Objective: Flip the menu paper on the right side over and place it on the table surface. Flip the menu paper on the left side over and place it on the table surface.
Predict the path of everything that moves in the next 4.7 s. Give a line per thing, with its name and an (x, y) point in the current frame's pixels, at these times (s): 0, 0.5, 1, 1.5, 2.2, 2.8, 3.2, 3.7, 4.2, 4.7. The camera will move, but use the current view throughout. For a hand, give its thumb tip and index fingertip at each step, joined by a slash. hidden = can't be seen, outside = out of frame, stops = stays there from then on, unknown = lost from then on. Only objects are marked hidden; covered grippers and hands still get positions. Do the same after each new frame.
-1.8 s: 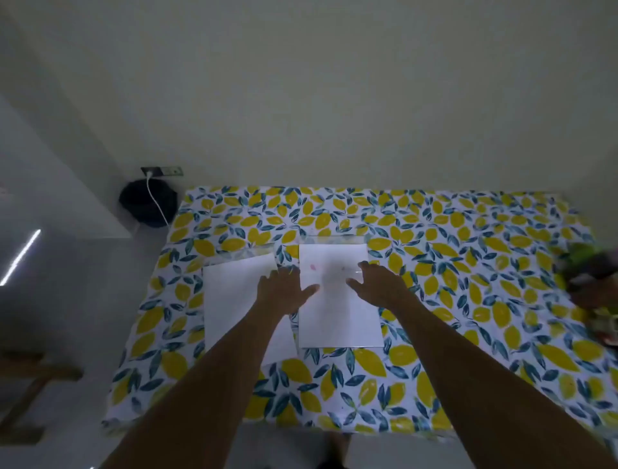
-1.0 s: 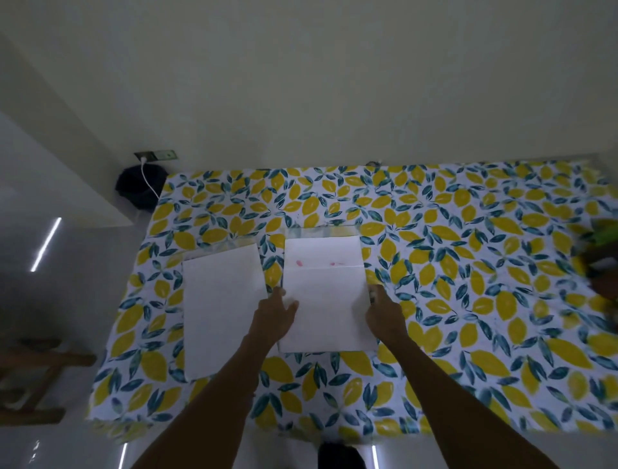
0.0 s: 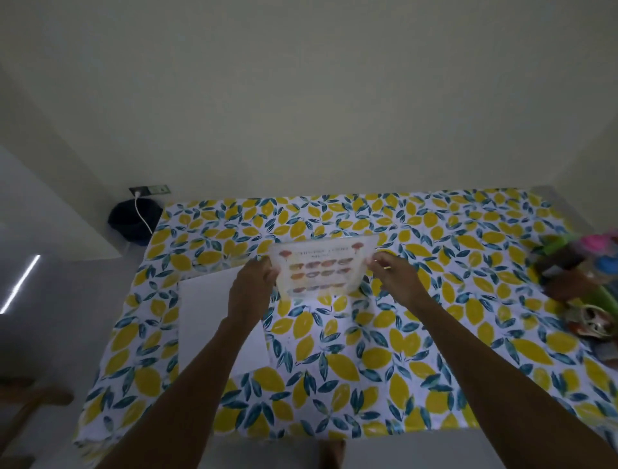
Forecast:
Chinese food menu stand: (322, 267) (317, 246) stops
Thai food menu stand: (218, 322) (218, 322) (218, 322) (218, 322) (218, 322) (220, 324) (218, 357) (210, 355) (207, 283) (210, 262)
left hand: (274, 268)/(267, 279) (280, 247)/(275, 257) (279, 260)/(276, 262) (260, 285)/(255, 277) (174, 362)/(173, 359) (192, 334)/(184, 334) (168, 354)/(165, 373) (152, 372)/(151, 369) (148, 289)/(144, 304) (162, 268)/(155, 269)
right hand: (368, 261)/(368, 267) (359, 247)/(359, 254) (360, 249)/(360, 255) (340, 270)/(342, 270) (251, 329)/(252, 327) (251, 314)/(255, 313) (263, 350)/(252, 349) (262, 353)/(244, 351) (251, 280)/(251, 284) (247, 273)/(254, 268)

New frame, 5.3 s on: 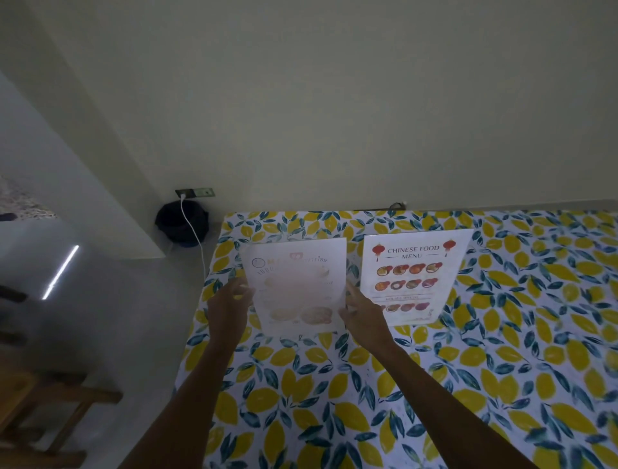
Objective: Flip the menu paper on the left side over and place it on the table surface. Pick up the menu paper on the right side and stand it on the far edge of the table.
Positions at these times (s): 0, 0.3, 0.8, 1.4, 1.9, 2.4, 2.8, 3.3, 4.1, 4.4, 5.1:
Chinese food menu stand: (411, 278) (411, 278) (411, 278) (411, 278) (408, 277) (418, 285) (479, 305) outside outside outside outside
left hand: (253, 289)/(252, 287) (256, 291)/(248, 281) (283, 320)/(267, 305) (362, 326)/(346, 311) (382, 308)/(359, 293) (385, 309)/(365, 302) (428, 323)/(409, 305) (552, 299)/(533, 283) outside/(615, 191) outside/(605, 193) (607, 204)/(592, 201)
right hand: (341, 309)/(345, 279) (340, 309)/(345, 280) (353, 325)/(360, 304) (430, 336)/(432, 316) (451, 308)/(456, 301) (455, 309)/(466, 320) (515, 332)/(518, 326) outside outside outside outside

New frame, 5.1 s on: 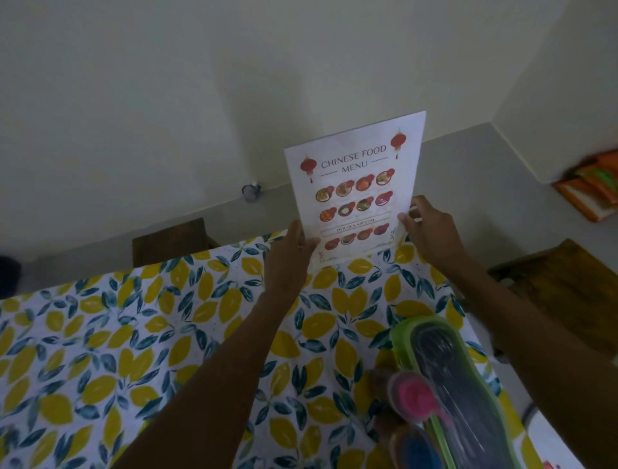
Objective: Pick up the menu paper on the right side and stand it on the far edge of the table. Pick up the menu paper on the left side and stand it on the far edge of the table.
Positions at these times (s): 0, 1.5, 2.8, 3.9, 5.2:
Chinese food menu stand: (356, 191) (299, 292) hidden hidden hidden
left hand: (318, 236)/(306, 231) (181, 410)/(166, 351) outside outside outside
right hand: (401, 213)/(409, 213) (243, 385)/(278, 328) outside outside outside

